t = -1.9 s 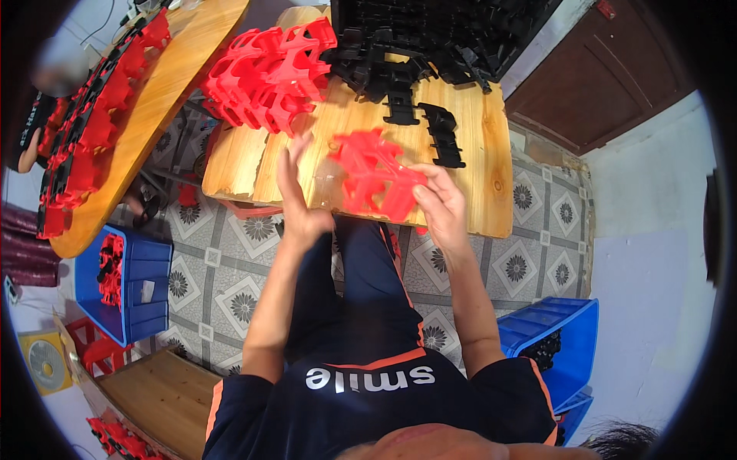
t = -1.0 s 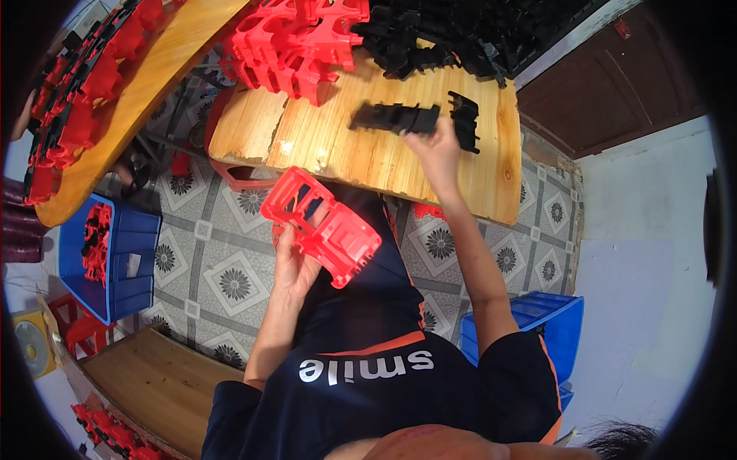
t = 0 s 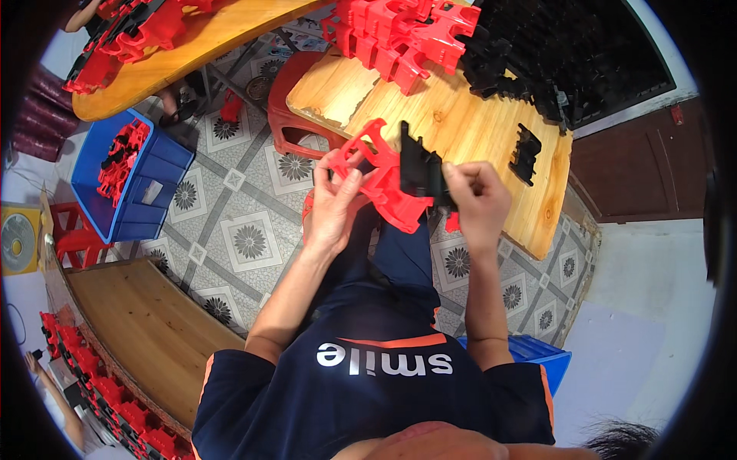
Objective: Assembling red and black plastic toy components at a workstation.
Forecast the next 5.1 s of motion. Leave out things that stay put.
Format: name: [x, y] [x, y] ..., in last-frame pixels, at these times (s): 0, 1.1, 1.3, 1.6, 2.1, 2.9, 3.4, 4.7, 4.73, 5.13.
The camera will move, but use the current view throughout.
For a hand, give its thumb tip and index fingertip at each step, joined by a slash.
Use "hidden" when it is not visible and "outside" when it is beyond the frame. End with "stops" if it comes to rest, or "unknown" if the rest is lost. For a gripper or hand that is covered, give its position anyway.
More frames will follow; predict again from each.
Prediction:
red plastic toy car body: [380, 178] [386, 195] [397, 157] [380, 118] [399, 109] stops
black plastic toy chassis: [421, 170] [394, 196] [397, 151] [382, 105] [409, 96] stops
red plastic toy car body: hidden hidden hidden hidden hidden [472, 206] [446, 228] [454, 203] [454, 203] [460, 221]
black plastic toy chassis: [525, 154] [525, 154] [525, 154] [525, 154] [525, 154] [525, 154] [532, 168] [475, 206] [475, 206] [468, 224]
left hand: [352, 169]/[344, 151] [379, 169]/[362, 143] [364, 129]/[351, 111] [362, 79]/[345, 81] [363, 69]/[325, 63] [478, 222]/[457, 170] [438, 210]/[433, 193] [463, 206]/[437, 161] [463, 207]/[437, 161] [471, 217]/[438, 165]
right hand: [445, 165]/[454, 172] [400, 179]/[411, 151] [420, 175]/[431, 143] [477, 137]/[503, 123] [475, 68]/[487, 60] [548, 154]/[548, 143] [538, 172]/[536, 164] [480, 236]/[494, 223] [477, 237]/[493, 223] [493, 197]/[498, 173]

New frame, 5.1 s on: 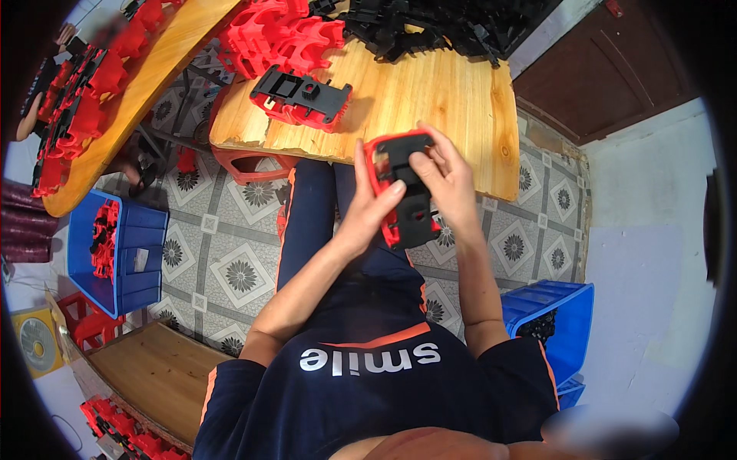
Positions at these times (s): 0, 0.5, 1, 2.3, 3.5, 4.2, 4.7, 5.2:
red plastic toy car body: [298, 109] [298, 109] [282, 121] [66, 48] [43, 116] hidden hidden hidden
black plastic toy chassis: [302, 92] [302, 92] [287, 98] hidden [41, 111] hidden hidden hidden
red plastic toy car body: [394, 190] [292, 195] [155, 298] [15, 251] hidden hidden hidden hidden
black plastic toy chassis: [409, 191] [296, 196] [158, 291] hidden hidden hidden hidden hidden
assembled red and black toy car: hidden hidden hidden [40, 179] [40, 179] [33, 199] [39, 162] [24, 182]
assembled red and black toy car: hidden hidden hidden [45, 143] [45, 143] [38, 165] [36, 146] [36, 146]
assembled red and black toy car: hidden hidden hidden [71, 128] [71, 128] [71, 128] [71, 128] [55, 148]
assembled red and black toy car: hidden hidden hidden [90, 76] [90, 76] [90, 76] [90, 76] [78, 97]
left hand: [400, 182]/[359, 144] [270, 189]/[256, 163] [144, 309]/[138, 288] unknown
right hand: [414, 154]/[418, 128] [339, 141]/[379, 69] [320, 132]/[315, 83] unknown

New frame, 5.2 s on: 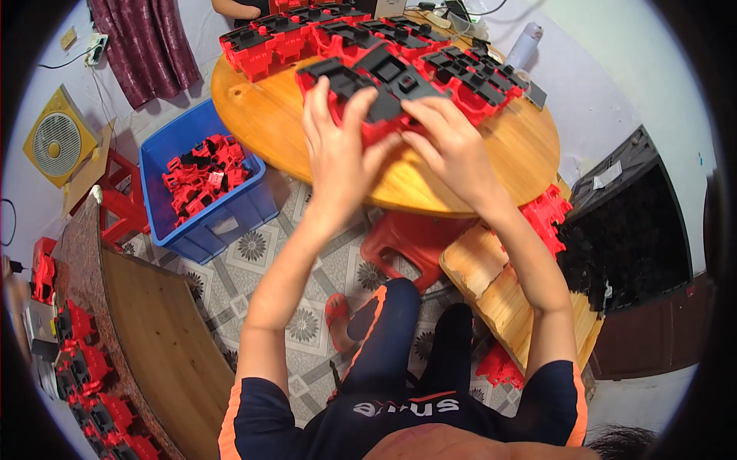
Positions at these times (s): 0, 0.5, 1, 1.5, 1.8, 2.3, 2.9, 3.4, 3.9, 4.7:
assembled red and black toy car: [340, 93] [304, 66] [310, 60] hidden hidden hidden hidden hidden hidden hidden
red plastic toy car body: hidden hidden hidden [550, 258] [541, 267] [550, 313] [524, 340] [512, 361] [500, 349] [512, 363]
black plastic toy chassis: hidden hidden hidden hidden hidden hidden [575, 303] [569, 336] [566, 339] [521, 368]
left hand: [394, 139]/[370, 93] [330, 83]/[314, 51] [339, 72]/[289, 37] [426, 169]/[389, 134] [513, 305]/[532, 276] [536, 334]/[532, 289] [515, 337]/[521, 332] [494, 365]/[505, 334] [495, 331]/[496, 325] [521, 356]/[507, 324]
right hand: [411, 137]/[408, 106] [405, 121]/[421, 73] [410, 112]/[451, 84] [546, 255]/[561, 260] [522, 281]/[527, 275] [534, 348]/[543, 340] [573, 313]/[574, 306] [525, 359]/[526, 352] [555, 353]/[565, 344] [522, 370]/[541, 356]

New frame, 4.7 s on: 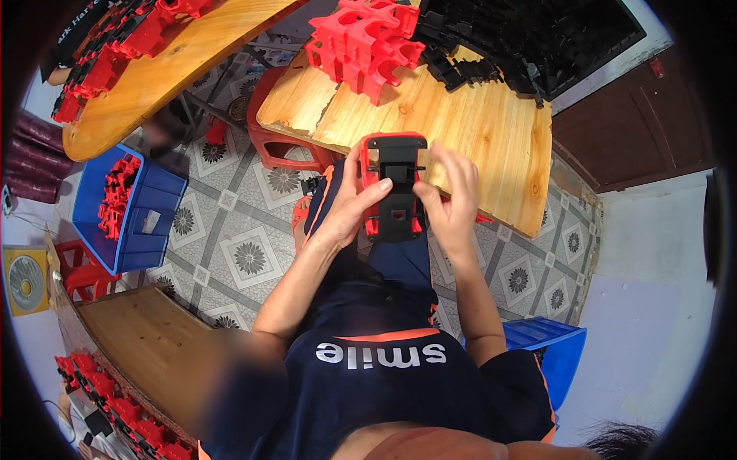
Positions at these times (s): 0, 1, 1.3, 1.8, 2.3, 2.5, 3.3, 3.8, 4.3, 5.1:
red plastic toy car body: [386, 187] [310, 174] [288, 158] [262, 155] [110, 72] [79, 103] hidden hidden hidden hidden
black plastic toy chassis: [397, 187] [315, 177] [286, 159] [259, 156] [106, 59] [73, 93] hidden hidden hidden hidden
red plastic toy car body: hidden hidden hidden hidden hidden hidden [431, 157] [378, 173] [373, 170] [380, 174]
black plastic toy chassis: hidden hidden hidden hidden hidden hidden [450, 63] [437, 60] [407, 166] [391, 172]
left hand: [384, 172]/[367, 145] [307, 170]/[265, 136] [274, 156]/[261, 135] [219, 144]/[220, 124] [128, 43]/[128, 67] [74, 99]/[72, 135] [413, 202]/[427, 127] [363, 165]/[340, 141] [344, 142]/[363, 135] [380, 157]/[347, 120]
right hand: [403, 190]/[418, 161] [311, 115]/[303, 76] [305, 107]/[299, 90] [292, 186]/[296, 121] [374, 166]/[371, 147] [377, 127]/[391, 103] [464, 163]/[454, 150] [425, 57]/[440, 54] [423, 196]/[414, 179] [397, 132]/[400, 105]

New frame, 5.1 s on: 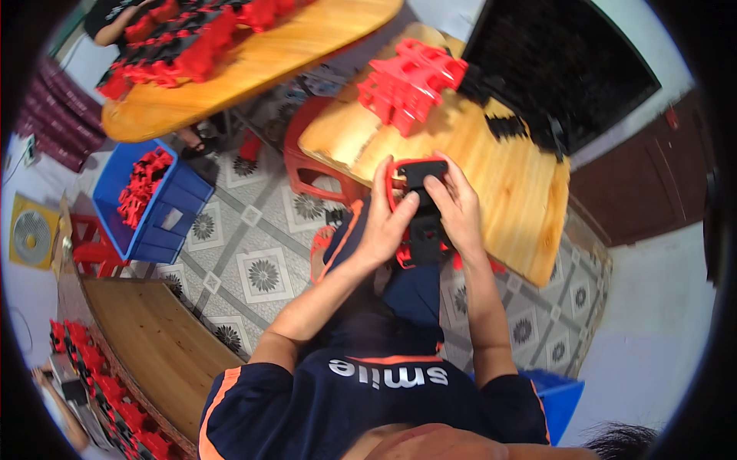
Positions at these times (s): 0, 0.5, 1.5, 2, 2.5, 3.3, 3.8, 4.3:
red plastic toy car body: [410, 213] [354, 14] outside stops
black plastic toy chassis: [423, 212] outside outside stops
red plastic toy car body: hidden hidden [487, 129] [435, 199] [412, 202] [410, 199] [404, 211] [367, 126]
black plastic toy chassis: [506, 127] [506, 127] [506, 127] [506, 128] [508, 172] [444, 196] [418, 211] [365, 130]
left hand: [414, 197]/[387, 158] [297, 113]/[273, 99] [436, 102]/[422, 65] [429, 201]/[404, 168] [393, 184]/[389, 169] [406, 201]/[374, 164] [412, 207]/[374, 162] [325, 114]/[314, 101]
right hand: [432, 176]/[437, 151] outside [493, 172]/[491, 169] [512, 120]/[521, 111] [526, 167]/[521, 180] [446, 218]/[462, 213] [429, 213]/[450, 199] [388, 157]/[405, 105]

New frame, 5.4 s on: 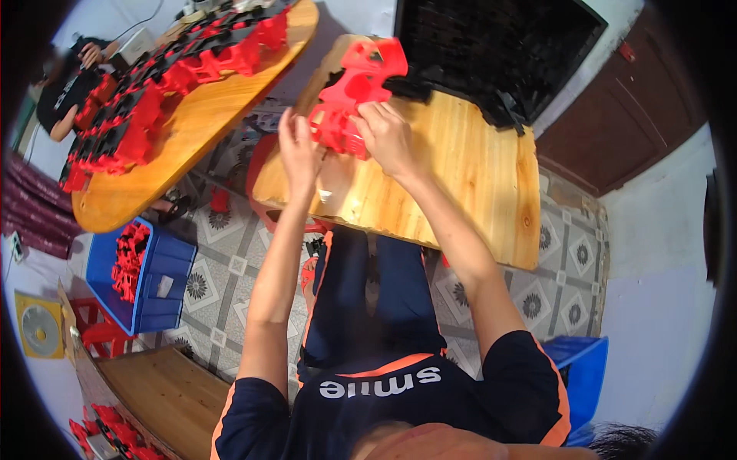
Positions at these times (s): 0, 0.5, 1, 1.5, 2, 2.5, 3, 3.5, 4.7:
red plastic toy car body: [366, 80] [371, 216] [353, 232] [364, 224] [352, 238] [350, 245] [362, 243] [211, 108] hidden
black plastic toy chassis: hidden [399, 85] [449, 162] [435, 176] [371, 231] [361, 240] [366, 244] [213, 89] hidden
red plastic toy car body: hidden [353, 110] [353, 110] [353, 110] [353, 110] [353, 110] [353, 110] [353, 110] [419, 186]
left hand: [301, 118]/[290, 108] [358, 221]/[351, 194] [325, 233]/[338, 212] [350, 234]/[332, 202] [356, 248]/[325, 204] [341, 241]/[320, 202] [342, 214]/[338, 196] [163, 141]/[124, 158] [431, 224]/[404, 162]
right hand: [355, 120]/[360, 113] [410, 84]/[415, 72] [479, 173]/[487, 170] [443, 193]/[447, 181] [379, 258]/[386, 241] [367, 270]/[372, 254] [354, 198]/[351, 187] [240, 95]/[254, 82] [452, 162]/[437, 170]

